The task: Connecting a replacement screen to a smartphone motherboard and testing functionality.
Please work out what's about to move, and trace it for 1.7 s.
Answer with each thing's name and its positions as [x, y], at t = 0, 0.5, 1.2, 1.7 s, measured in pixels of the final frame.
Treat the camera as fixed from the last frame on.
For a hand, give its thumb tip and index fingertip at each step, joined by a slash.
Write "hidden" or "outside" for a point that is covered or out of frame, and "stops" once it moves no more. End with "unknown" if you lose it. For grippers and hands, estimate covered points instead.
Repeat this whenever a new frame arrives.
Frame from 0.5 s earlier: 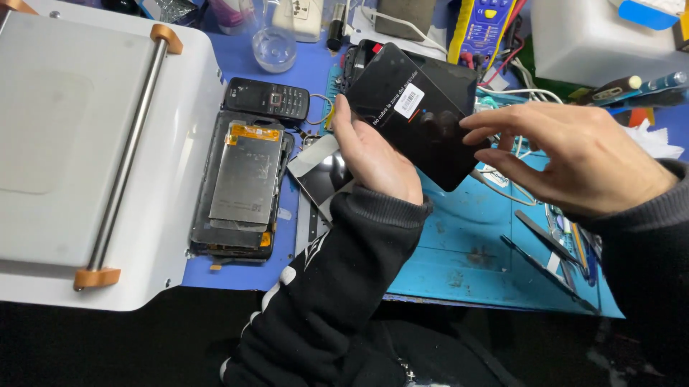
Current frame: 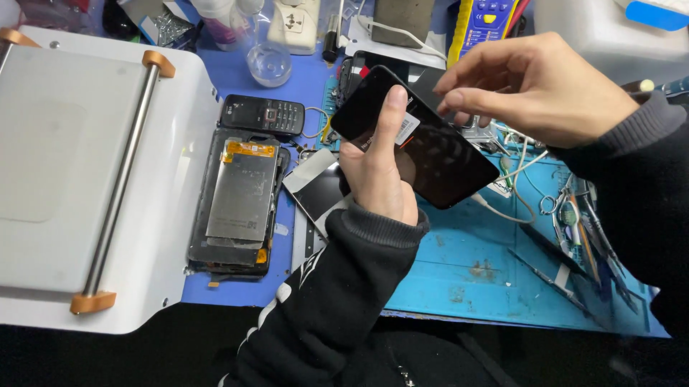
left hand: [391, 98]/[394, 91] [379, 96]/[395, 105] stops
right hand: [456, 98]/[444, 89] [433, 101]/[423, 111] stops

